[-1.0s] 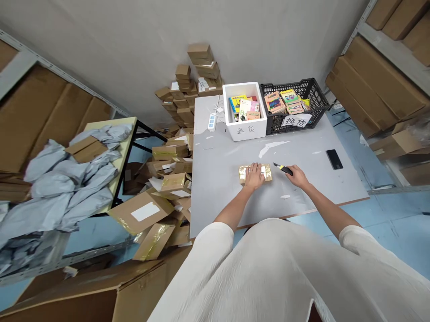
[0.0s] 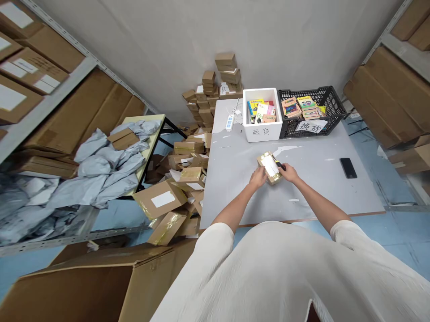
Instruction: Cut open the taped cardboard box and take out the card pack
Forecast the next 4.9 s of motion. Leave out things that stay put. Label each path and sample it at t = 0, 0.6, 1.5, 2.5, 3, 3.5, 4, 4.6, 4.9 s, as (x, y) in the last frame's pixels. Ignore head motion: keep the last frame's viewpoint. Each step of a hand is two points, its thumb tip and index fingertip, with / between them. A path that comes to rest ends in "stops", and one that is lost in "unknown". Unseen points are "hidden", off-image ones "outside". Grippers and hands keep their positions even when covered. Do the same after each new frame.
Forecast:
small taped cardboard box: (269, 167) (280, 164) (268, 171) (266, 172) (267, 172) (267, 171) (267, 173) (268, 175) (268, 176)
black and yellow utility knife: (281, 165) (293, 166) (289, 177) (291, 174) (292, 177) (293, 177) (294, 178) (291, 178) (294, 177)
left hand: (266, 175)/(266, 167) (287, 177)/(277, 164) (276, 181)/(280, 171) (274, 183)/(277, 176) (273, 183)/(276, 176) (273, 183)/(277, 173) (269, 173)/(274, 164) (271, 173)/(272, 167) (271, 175)/(273, 168)
right hand: (278, 168)/(279, 167) (290, 167)/(291, 168) (285, 172)/(285, 174) (292, 175)/(292, 179) (292, 178)/(292, 181) (291, 178)/(293, 181) (294, 178)/(291, 178) (291, 181)/(288, 175) (294, 181)/(292, 175)

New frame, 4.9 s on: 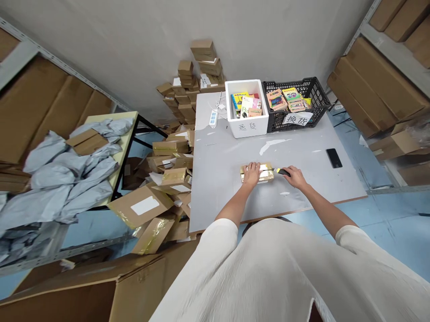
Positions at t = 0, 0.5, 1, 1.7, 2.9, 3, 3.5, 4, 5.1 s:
left hand: (260, 171)/(261, 163) (260, 172)/(261, 164) (257, 176)/(258, 165) (245, 178)/(241, 167) (247, 180)/(246, 183) (248, 182)/(248, 183) (250, 195)/(251, 178) (252, 187)/(255, 174) (252, 187)/(249, 166)
right hand: (284, 175)/(280, 170) (285, 171)/(282, 167) (289, 177)/(288, 173) (281, 172)/(279, 170) (270, 167)/(267, 164) (269, 171)/(265, 166) (266, 176)/(263, 167) (266, 172)/(265, 160) (261, 177)/(260, 177)

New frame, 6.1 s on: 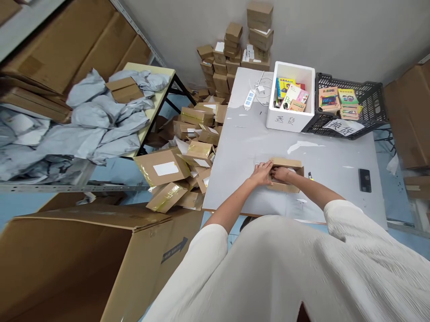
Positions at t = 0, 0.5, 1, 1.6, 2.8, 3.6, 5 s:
small taped cardboard box: (285, 175) (284, 172) (283, 157) (283, 159) (281, 136) stops
white wrapping sheet: (285, 172) (288, 171) (283, 187) (280, 182) (280, 182) (279, 181) (278, 195)
left hand: (272, 185)/(275, 162) (273, 181)/(274, 161) (275, 169)/(272, 153) (271, 169)/(269, 154) (271, 148)/(269, 134) (270, 168)/(272, 165) (273, 193)/(276, 186)
right hand: (276, 178)/(273, 179) (289, 166)/(287, 166) (297, 177)/(296, 178) (300, 174)/(301, 167) (292, 151)/(291, 145) (297, 176)/(295, 173) (289, 188)/(288, 184)

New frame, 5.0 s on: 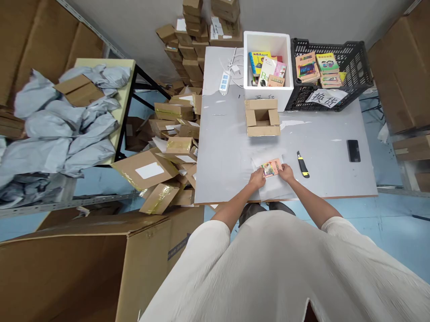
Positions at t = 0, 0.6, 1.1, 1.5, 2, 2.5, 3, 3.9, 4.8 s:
white wrapping sheet: (269, 179) (272, 180) (271, 178) (269, 161) (277, 155) (270, 135) (264, 114) (260, 119) (261, 118)
pink card pack: (271, 167) (287, 166) (295, 161) stops
left hand: (263, 178)/(266, 171) (263, 177)/(265, 170) (262, 175)/(265, 173) (268, 164)/(270, 160) (273, 147)/(272, 148) (264, 130)/(264, 129) (257, 113)/(260, 111) (256, 126)/(260, 122) (281, 161)/(287, 158)
right hand: (279, 170)/(279, 166) (297, 163)/(296, 162) (290, 163)/(286, 162) (275, 162)/(275, 162) (275, 147)/(275, 142) (273, 126)/(272, 122) (268, 111)/(268, 103) (267, 131)/(260, 126) (300, 162)/(296, 160)

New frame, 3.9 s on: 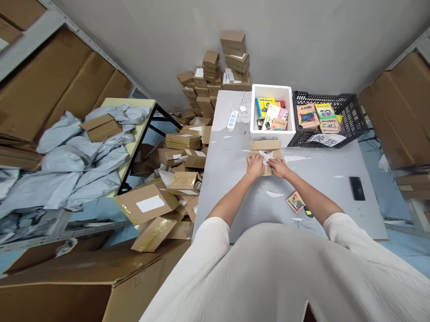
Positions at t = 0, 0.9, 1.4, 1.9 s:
pink card pack: (296, 201) (299, 200) (297, 198) (278, 199)
left hand: (262, 164)/(266, 160) (286, 198)/(292, 195) (289, 207)/(291, 202) unknown
right hand: (273, 168)/(265, 163) (305, 199)/(301, 196) (301, 208)/(298, 204) (282, 208)/(278, 201)

